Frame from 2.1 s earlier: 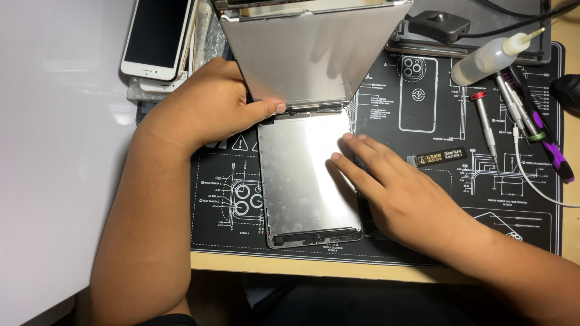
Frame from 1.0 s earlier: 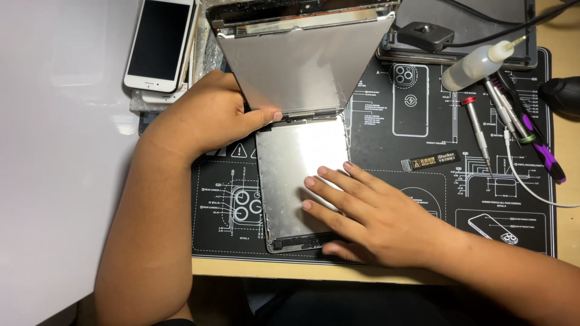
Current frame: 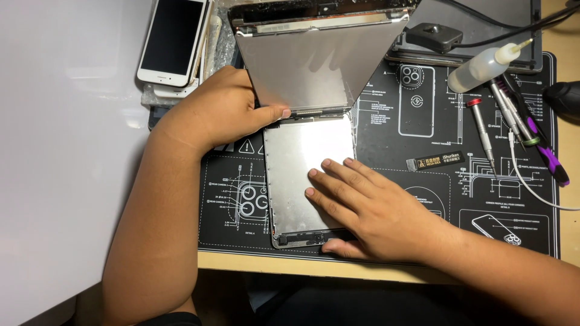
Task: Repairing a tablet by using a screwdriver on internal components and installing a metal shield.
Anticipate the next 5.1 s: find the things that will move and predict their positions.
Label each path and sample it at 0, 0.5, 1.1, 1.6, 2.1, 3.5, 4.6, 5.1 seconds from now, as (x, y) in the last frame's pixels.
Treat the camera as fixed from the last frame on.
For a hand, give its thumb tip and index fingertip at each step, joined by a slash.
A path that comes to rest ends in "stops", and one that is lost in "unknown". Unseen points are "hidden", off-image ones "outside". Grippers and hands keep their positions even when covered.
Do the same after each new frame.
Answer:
left hand: (288, 110)/(286, 100) (287, 109)/(284, 104) (288, 109)/(282, 100) (287, 111)/(285, 101) (288, 110)/(281, 100) (289, 109)/(284, 98) (290, 108)/(261, 118) (289, 108)/(262, 117)
right hand: (320, 248)/(309, 190) (297, 283)/(272, 195) (291, 264)/(271, 183) (288, 259)/(271, 183) (281, 224)/(269, 182) (286, 238)/(280, 163) (286, 245)/(273, 177) (281, 241)/(274, 175)

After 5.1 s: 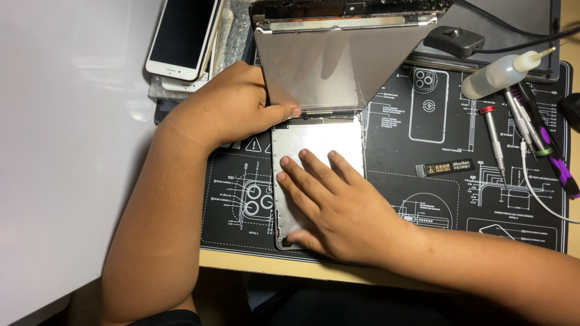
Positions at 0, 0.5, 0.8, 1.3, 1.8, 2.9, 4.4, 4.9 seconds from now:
left hand: (299, 107)/(270, 115) (300, 108)/(277, 111) (298, 107)/(285, 115) (299, 105)/(264, 119) (298, 106)/(277, 116) (298, 105)/(267, 118) stops
right hand: (285, 242)/(280, 175) (325, 197)/(375, 122) (321, 189)/(362, 118) (321, 189)/(369, 133) (320, 188)/(369, 134) (324, 181)/(363, 128) (359, 248)/(377, 224) (362, 249)/(368, 231)

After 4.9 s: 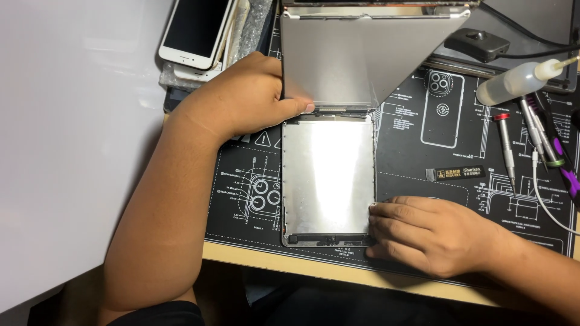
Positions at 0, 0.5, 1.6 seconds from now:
right hand: (368, 251)/(375, 233) (333, 264)/(340, 229) (297, 212)/(291, 173)

